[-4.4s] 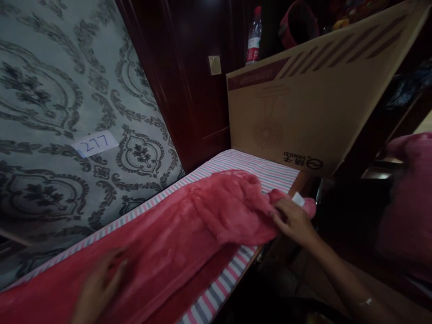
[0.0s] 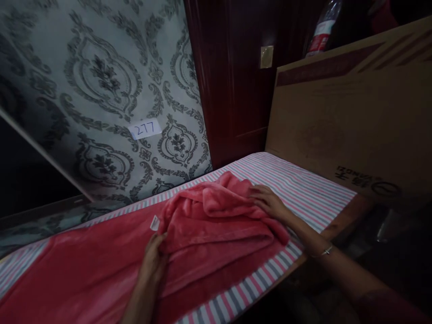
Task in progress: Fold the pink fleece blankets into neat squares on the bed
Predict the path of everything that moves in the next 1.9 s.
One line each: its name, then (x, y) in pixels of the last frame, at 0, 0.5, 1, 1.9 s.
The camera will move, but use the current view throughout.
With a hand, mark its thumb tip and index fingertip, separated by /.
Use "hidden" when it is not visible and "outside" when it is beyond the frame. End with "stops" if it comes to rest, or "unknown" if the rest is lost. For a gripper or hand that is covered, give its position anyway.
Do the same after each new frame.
pink fleece blanket with white tag: (162, 252) (154, 261) (152, 267) (146, 258)
left hand: (169, 235)/(166, 231) (214, 205)/(213, 196) (218, 207)/(216, 197) (191, 192)/(191, 193)
right hand: (251, 201)/(248, 196) (224, 185)/(217, 176) (226, 202)/(220, 193) (241, 245)/(228, 228)

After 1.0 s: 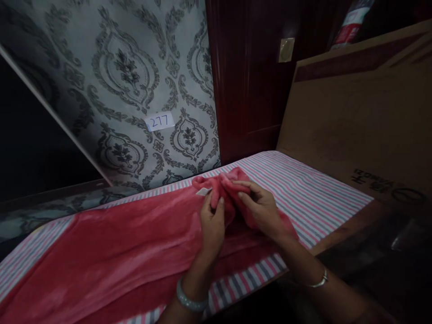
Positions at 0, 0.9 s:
pink fleece blanket with white tag: (165, 243) (160, 236)
left hand: (227, 197)/(225, 188) (201, 182)/(201, 183)
right hand: (235, 193)/(230, 184) (247, 234)/(236, 216)

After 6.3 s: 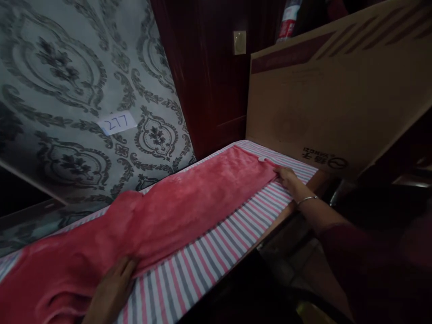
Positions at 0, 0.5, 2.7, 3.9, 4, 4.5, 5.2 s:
pink fleece blanket with white tag: (149, 225) (159, 219) (181, 216) (214, 193) (217, 194) (231, 189) (229, 195)
left hand: (127, 269)/(138, 264) (119, 275)/(125, 266) (170, 177)/(169, 180) (228, 148)/(225, 154) (233, 148)/(230, 152) (241, 130)/(240, 131) (240, 142)/(239, 145)

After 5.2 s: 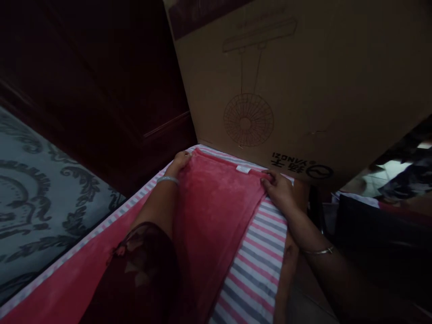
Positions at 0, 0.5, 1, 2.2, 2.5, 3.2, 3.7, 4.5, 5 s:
pink fleece blanket with white tag: (189, 257) outside outside outside outside outside outside (126, 302) (132, 302)
left hand: (192, 156)/(192, 160) (143, 213)/(132, 221) (126, 226)/(127, 216) outside outside unknown
right hand: (263, 179)/(261, 173) (264, 181)/(264, 178) (264, 180)/(264, 175) (258, 179)/(260, 173) (267, 171)/(265, 165) (265, 177)/(266, 165) (215, 164)/(217, 159) (210, 155)/(213, 155) (212, 153)/(218, 158)

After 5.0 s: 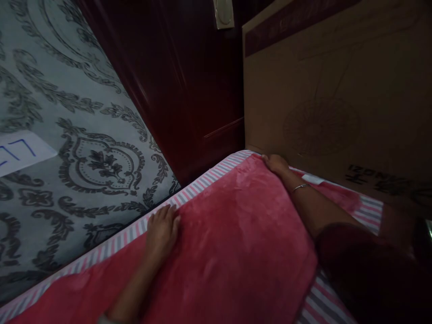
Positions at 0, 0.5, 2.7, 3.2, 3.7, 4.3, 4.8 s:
pink fleece blanket with white tag: (182, 270) (188, 272) outside outside outside outside outside
left hand: (178, 219)/(178, 211) (172, 212)/(169, 219) unknown

